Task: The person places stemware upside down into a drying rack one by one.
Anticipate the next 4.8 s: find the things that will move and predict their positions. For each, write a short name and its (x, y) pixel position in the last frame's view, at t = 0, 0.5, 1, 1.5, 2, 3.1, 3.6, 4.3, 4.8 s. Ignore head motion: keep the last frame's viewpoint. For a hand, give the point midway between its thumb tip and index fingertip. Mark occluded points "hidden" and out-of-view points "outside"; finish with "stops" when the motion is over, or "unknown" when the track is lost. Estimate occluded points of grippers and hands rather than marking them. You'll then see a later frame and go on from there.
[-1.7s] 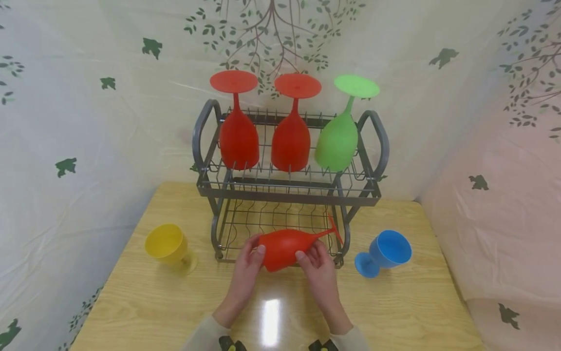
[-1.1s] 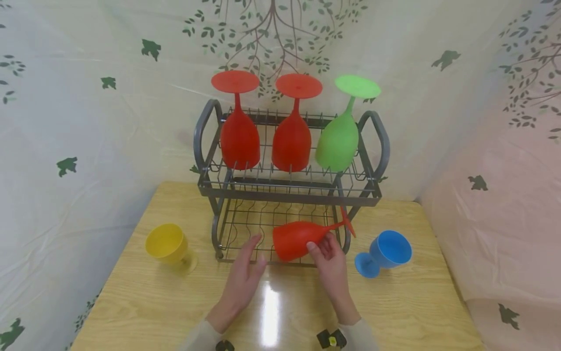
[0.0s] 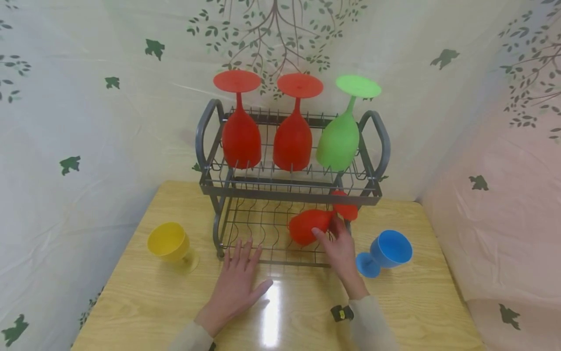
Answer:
right hand: (322, 219) (323, 216) (323, 218) (322, 218) (321, 218) (332, 226) (365, 241) (408, 255) (408, 256)

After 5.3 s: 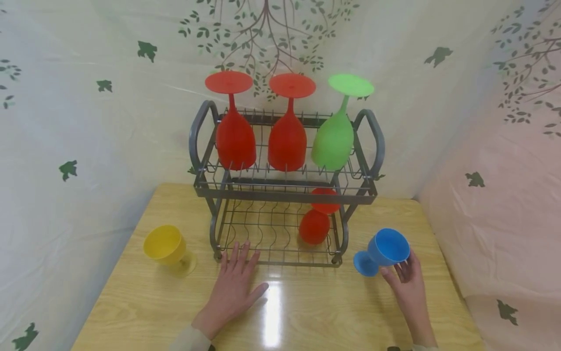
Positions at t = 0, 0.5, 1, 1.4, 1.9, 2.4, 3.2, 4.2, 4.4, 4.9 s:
blue plastic wine glass: (382, 251) (383, 250) (383, 252) (386, 252) (393, 251) (394, 251) (384, 256) (347, 256) (338, 256) (313, 257)
right hand: (395, 257) (393, 254) (392, 254) (394, 253) (399, 255) (401, 255) (390, 259) (353, 254) (344, 253) (318, 256)

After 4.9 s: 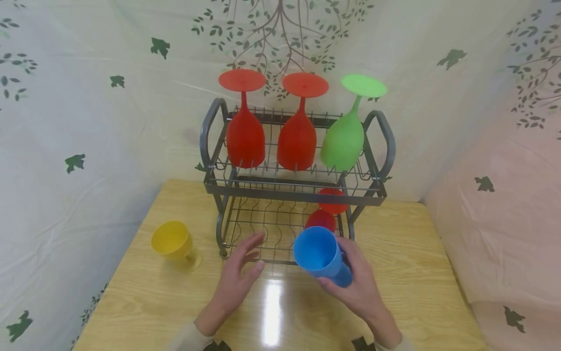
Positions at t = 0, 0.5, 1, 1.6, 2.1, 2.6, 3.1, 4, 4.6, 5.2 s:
blue plastic wine glass: (322, 256) (303, 261) (297, 265) (296, 266) (295, 266) (293, 263) (284, 256) (281, 254) (292, 258) (296, 258)
left hand: (264, 248) (267, 251) (274, 257) (280, 264) (279, 264) (272, 260) (255, 252) (250, 249) (260, 253) (264, 252)
right hand: (324, 256) (302, 261) (290, 268) (287, 269) (286, 269) (296, 260) (317, 249) (332, 250) (316, 258) (306, 259)

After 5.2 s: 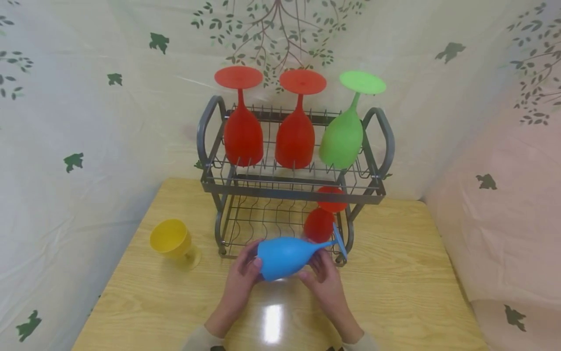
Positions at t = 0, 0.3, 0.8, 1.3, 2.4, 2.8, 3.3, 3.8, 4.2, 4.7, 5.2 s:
blue plastic wine glass: (295, 254) (294, 252) (294, 241) (294, 230) (289, 216) (288, 216) (285, 216) stops
left hand: (263, 249) (264, 247) (257, 240) (253, 246) (259, 257) stops
right hand: (305, 255) (303, 252) (302, 241) (300, 230) (292, 216) (289, 215) (286, 213) (284, 212) (284, 212) (286, 214) (292, 221)

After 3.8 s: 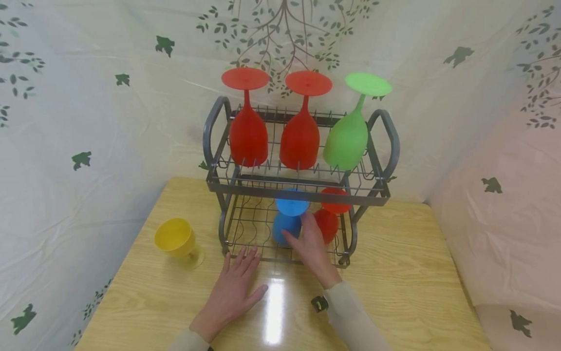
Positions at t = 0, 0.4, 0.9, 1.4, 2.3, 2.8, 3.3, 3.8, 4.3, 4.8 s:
left hand: (264, 269) (264, 269) (263, 269) (263, 269) (254, 264) (233, 257) (211, 244) (201, 231) (197, 228) (193, 231)
right hand: (289, 219) (288, 219) (291, 221) (297, 228) (311, 240) (317, 246) (321, 250) stops

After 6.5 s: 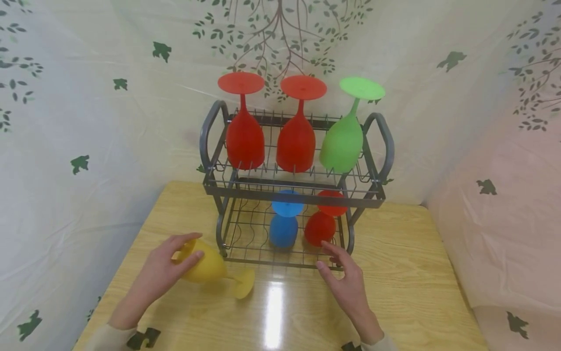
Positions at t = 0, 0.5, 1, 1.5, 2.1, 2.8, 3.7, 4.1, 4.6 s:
yellow plastic wine glass: (209, 265) (227, 270) (243, 272) (250, 267) (257, 261) (269, 254) stops
left hand: (203, 243) (215, 247) (228, 248) (232, 245) (234, 242) (246, 238) (252, 238) (252, 239) (244, 244)
right hand: (320, 253) (318, 253) (314, 257) (310, 257) (312, 259) (294, 258) (282, 254) stops

